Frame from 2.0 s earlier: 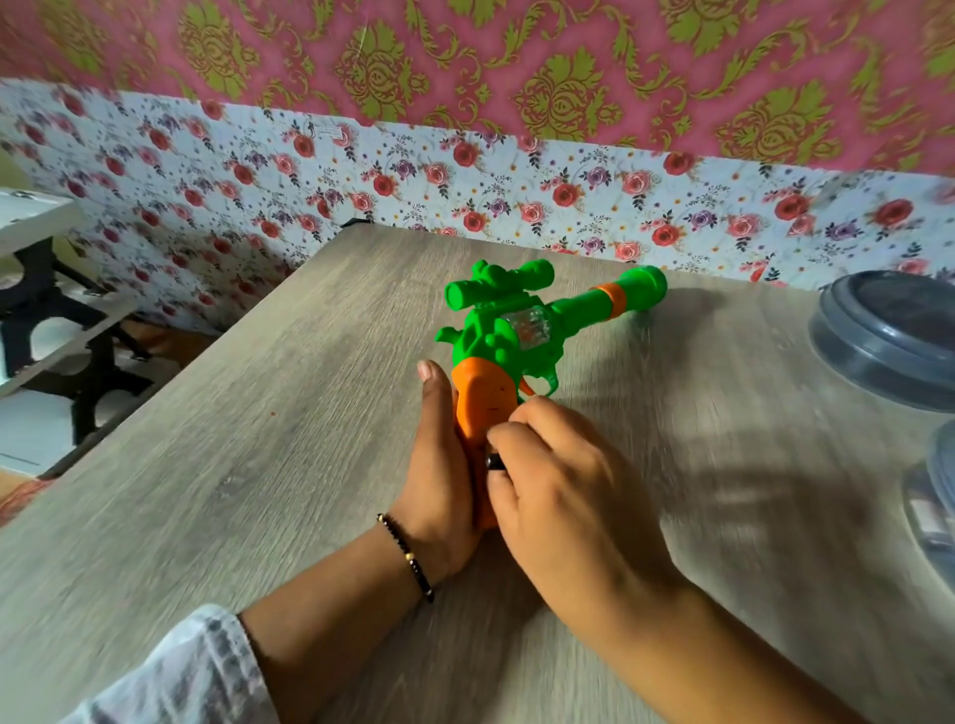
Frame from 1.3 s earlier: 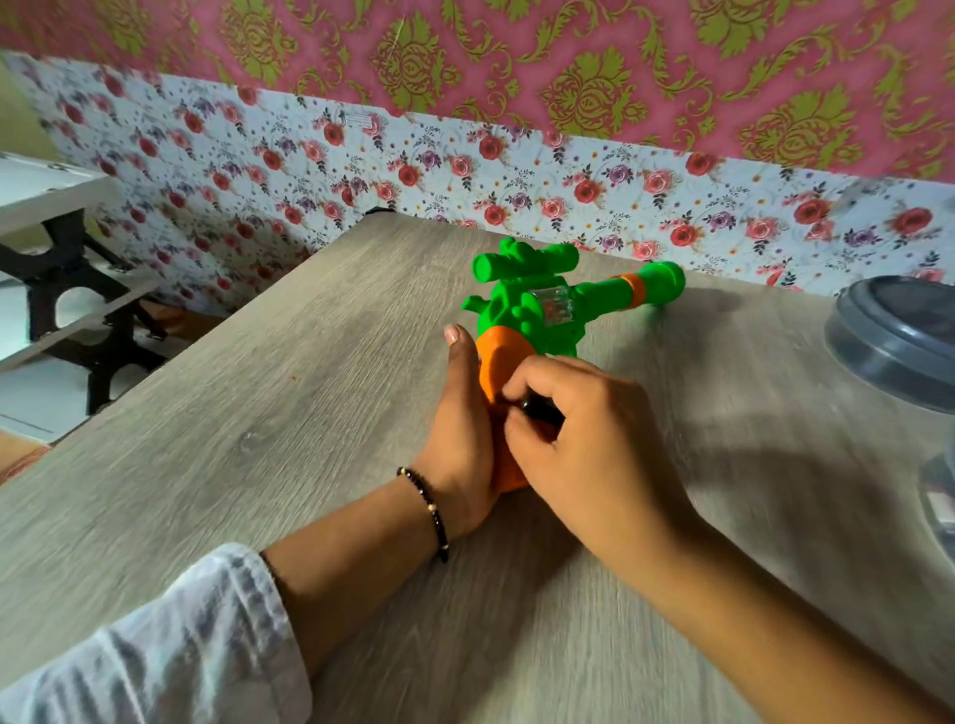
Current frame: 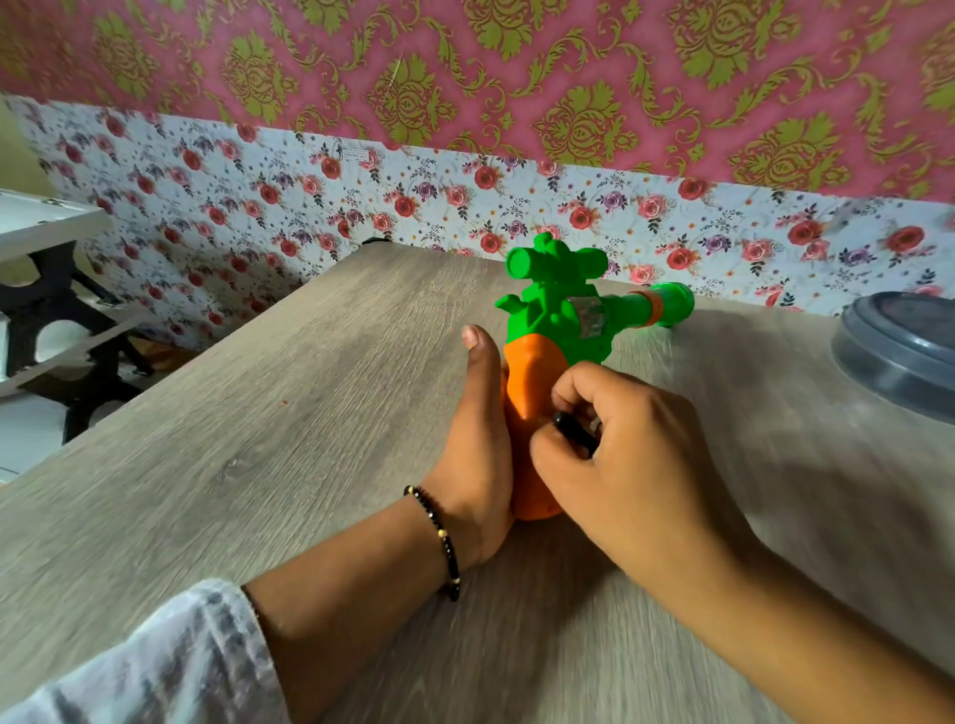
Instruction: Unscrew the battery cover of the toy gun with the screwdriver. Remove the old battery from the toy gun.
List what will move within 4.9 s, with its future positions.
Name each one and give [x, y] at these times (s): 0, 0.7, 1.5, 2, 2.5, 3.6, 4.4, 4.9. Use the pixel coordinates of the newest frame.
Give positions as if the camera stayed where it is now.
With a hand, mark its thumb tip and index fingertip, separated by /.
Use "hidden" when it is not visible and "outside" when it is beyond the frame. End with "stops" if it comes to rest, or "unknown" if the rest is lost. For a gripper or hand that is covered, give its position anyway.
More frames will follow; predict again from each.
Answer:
green and orange toy gun: [567, 328] [558, 326] [563, 344] [560, 346] [570, 340] [581, 335] [586, 335] [569, 334]
small black screwdriver: [575, 431] [550, 463] [742, 507] [760, 478] [631, 481] [640, 466] [778, 451] [769, 403]
orange battery cover: [537, 424] [537, 424] [537, 424] [537, 424] [537, 424] [576, 450] [719, 444] [725, 464]
left hand: [475, 333]/[595, 393] [478, 330]/[588, 387] [594, 412]/[572, 388] [575, 416]/[572, 400] [497, 328]/[594, 374] [517, 327]/[626, 399] [523, 347]/[615, 375] [496, 334]/[589, 357]
right hand: [535, 426]/[559, 433] [544, 447]/[546, 440] [714, 494]/[714, 503] [717, 469]/[716, 486] [566, 463]/[585, 473] [543, 474]/[604, 473] [702, 457]/[752, 466] [710, 396]/[696, 416]

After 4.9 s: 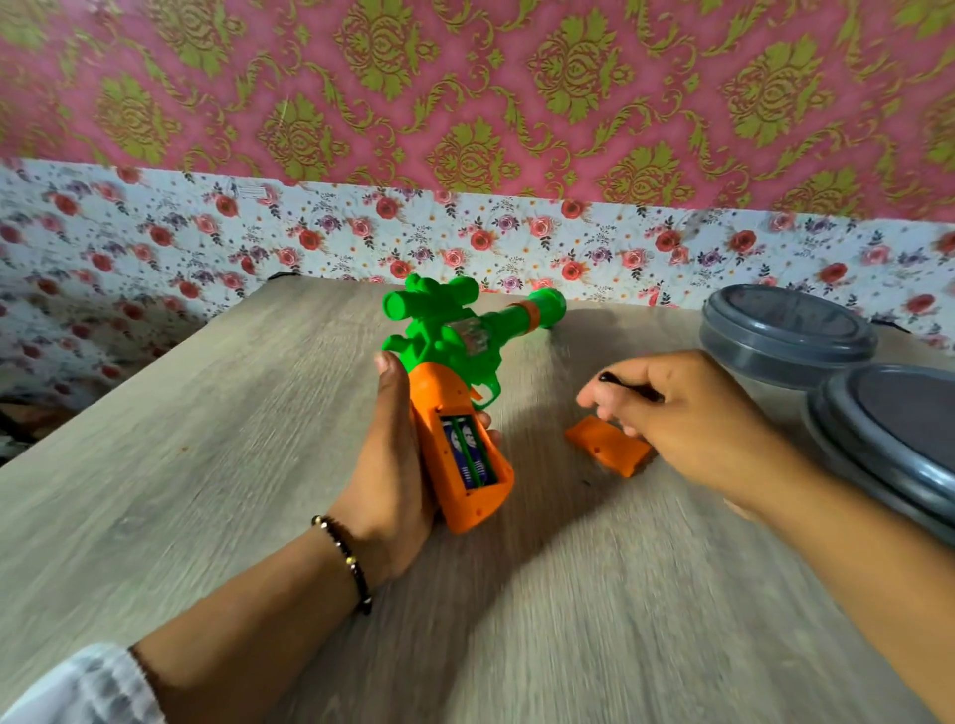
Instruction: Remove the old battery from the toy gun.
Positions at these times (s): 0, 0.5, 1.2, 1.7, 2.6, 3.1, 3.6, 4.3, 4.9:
green and orange toy gun: [460, 348] [442, 349] [450, 349] [450, 350] [454, 346] [433, 353] [447, 349] [464, 353] [465, 351]
small black screwdriver: [633, 388] [500, 342] [496, 373] [496, 378] [497, 377] [456, 348] [506, 349] [496, 413] [578, 361]
blue AA battery: [477, 449] [477, 449] [477, 449] [477, 449] [477, 449] [476, 445] [466, 443] [470, 448] [538, 434]
right hand: [588, 389]/[578, 407] [480, 320]/[473, 344] [477, 362]/[476, 371] [466, 370]/[477, 386] [477, 367]/[471, 383] [427, 325]/[439, 354] [485, 360]/[472, 378] [485, 412]/[464, 410] [533, 402]/[532, 383]

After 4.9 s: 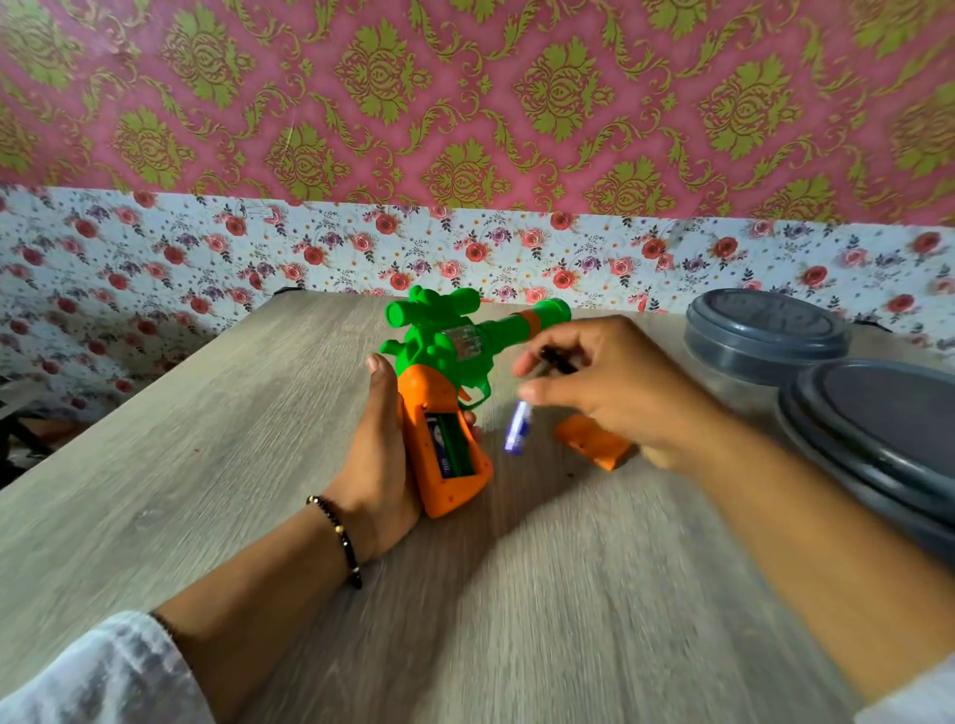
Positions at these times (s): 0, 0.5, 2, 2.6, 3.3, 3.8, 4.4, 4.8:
small black screwdriver: [554, 360] [657, 427] [473, 383] [476, 393] [488, 372] [500, 402] [552, 436] [649, 428]
blue AA battery: [518, 427] [644, 477] hidden [624, 457] stops
blue AA battery: [443, 448] [443, 448] [443, 448] [443, 448] [465, 452] [450, 448] [519, 475] [643, 488]
left hand: [380, 352]/[469, 379] [374, 353]/[470, 374] [382, 355]/[480, 371] [386, 354]/[479, 373] [401, 363]/[493, 395] [390, 351]/[485, 381] [391, 356]/[476, 394] [395, 357]/[477, 391]
right hand: [514, 398]/[512, 380] [640, 464]/[649, 462] [474, 371]/[454, 374] [470, 386]/[450, 395] [488, 341]/[473, 366] [449, 403]/[447, 406] [527, 480]/[518, 470] [647, 482]/[648, 463]

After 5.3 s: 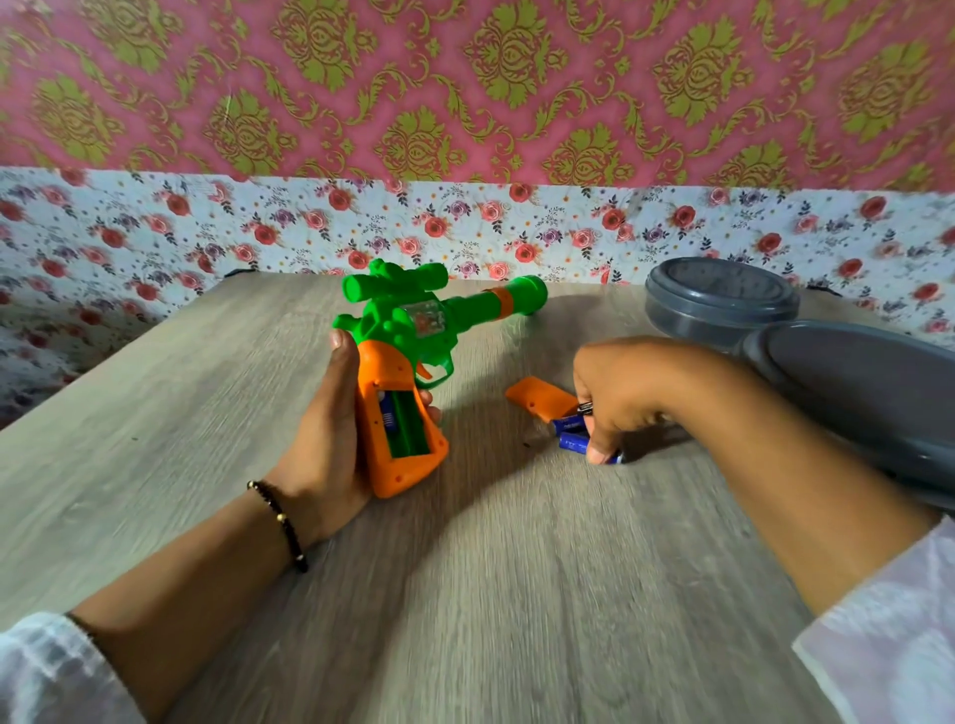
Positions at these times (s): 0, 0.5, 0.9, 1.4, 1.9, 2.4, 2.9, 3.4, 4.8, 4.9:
small black screwdriver: [585, 408] [532, 345] [459, 347] [458, 426] [462, 426] [448, 428] [446, 418] [449, 402] [604, 411] [573, 437]
blue AA battery: [585, 446] [582, 426] stops
blue AA battery: [389, 418] [389, 418] [389, 418] [389, 418] [389, 418] [393, 430] [399, 427] [403, 425] [574, 445] [575, 444]
left hand: [341, 331]/[428, 361] [338, 329]/[427, 355] [336, 330]/[431, 359] [343, 334]/[445, 351] [341, 330]/[443, 350] [354, 329]/[432, 352] [353, 339]/[449, 370] [352, 340]/[453, 355] [425, 379]/[394, 388] [423, 381]/[394, 389]
right hand: [578, 462]/[595, 424] [499, 361]/[498, 363] [418, 341]/[419, 371] [417, 431]/[395, 428] [424, 427]/[379, 404] [421, 430]/[395, 404] [410, 433]/[398, 402] [407, 404]/[413, 398] [577, 425]/[582, 433] [551, 454]/[531, 448]

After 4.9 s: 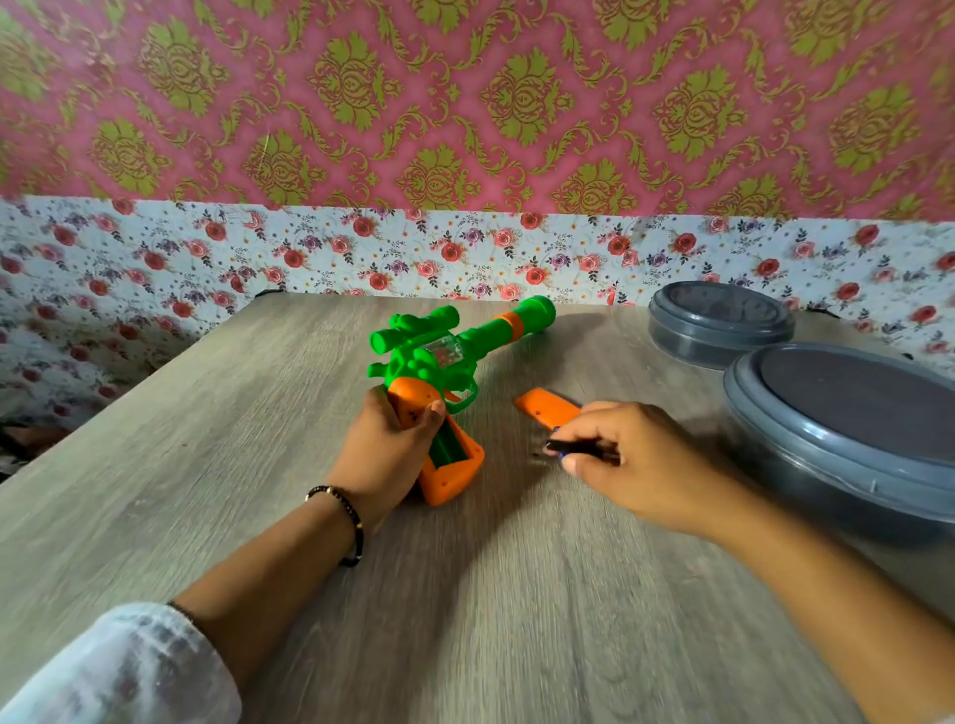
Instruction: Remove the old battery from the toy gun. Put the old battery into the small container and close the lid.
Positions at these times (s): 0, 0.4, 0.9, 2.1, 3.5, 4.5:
small black screwdriver: [579, 448] [523, 524] [509, 533] [522, 543] stops
small clear round container: [718, 339] [718, 339] [718, 339] [718, 339] [675, 368] [649, 368]
small grey round lid: [721, 311] [721, 311] [721, 311] [721, 311] [684, 334] [654, 339]
left hand: [442, 395]/[415, 402] [445, 402]/[412, 405] [455, 423]/[430, 416] [645, 345]/[592, 280] [606, 345]/[650, 320] [613, 394]/[568, 301]
right hand: [558, 462]/[540, 457] [495, 540]/[476, 522] [490, 540]/[495, 536] [691, 406]/[700, 373] [678, 384]/[674, 365] [614, 384]/[632, 343]

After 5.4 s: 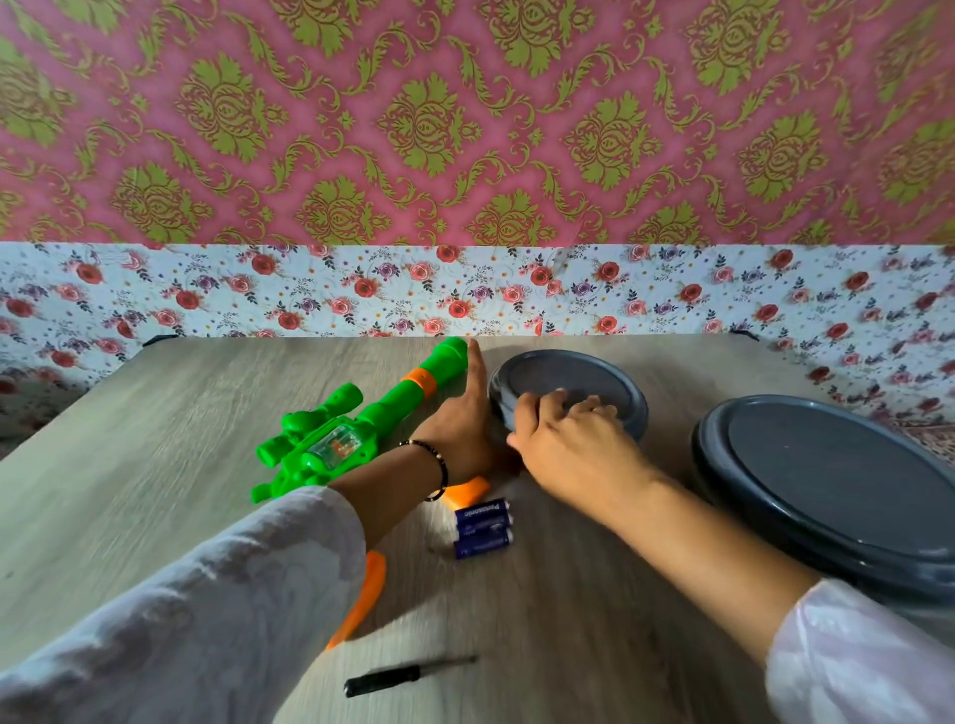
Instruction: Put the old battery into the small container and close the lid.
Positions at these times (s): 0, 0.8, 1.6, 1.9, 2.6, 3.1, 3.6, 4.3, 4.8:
blue AA battery: [480, 514] [480, 514] [480, 514] [479, 517] [499, 524] [492, 458] [536, 399] [545, 406] [545, 406]
blue AA battery: [482, 528] [482, 528] [482, 528] [482, 539] [519, 543] [558, 488] [559, 411] hidden hidden
blue AA battery: [483, 545] [483, 545] [483, 545] [483, 555] [528, 559] [582, 498] [562, 436] hidden hidden
small grey round lid: [570, 391] [583, 355] [600, 361] [600, 361] [600, 361] [600, 361] [600, 361] [600, 361] [580, 357]
left hand: [514, 439]/[469, 338] [524, 454]/[499, 376] [472, 488]/[483, 485] [466, 503]/[479, 499] [490, 515]/[487, 499] [495, 459]/[485, 458] [529, 396]/[508, 390] [551, 405]/[521, 377] [554, 446]/[502, 382]
right hand: [536, 434]/[564, 417] [578, 365]/[591, 343] [495, 545]/[513, 531] [502, 562]/[512, 548] [550, 582]/[545, 559] [574, 508]/[583, 513] [572, 415]/[591, 391] [573, 388]/[578, 402] [589, 383]/[587, 344]

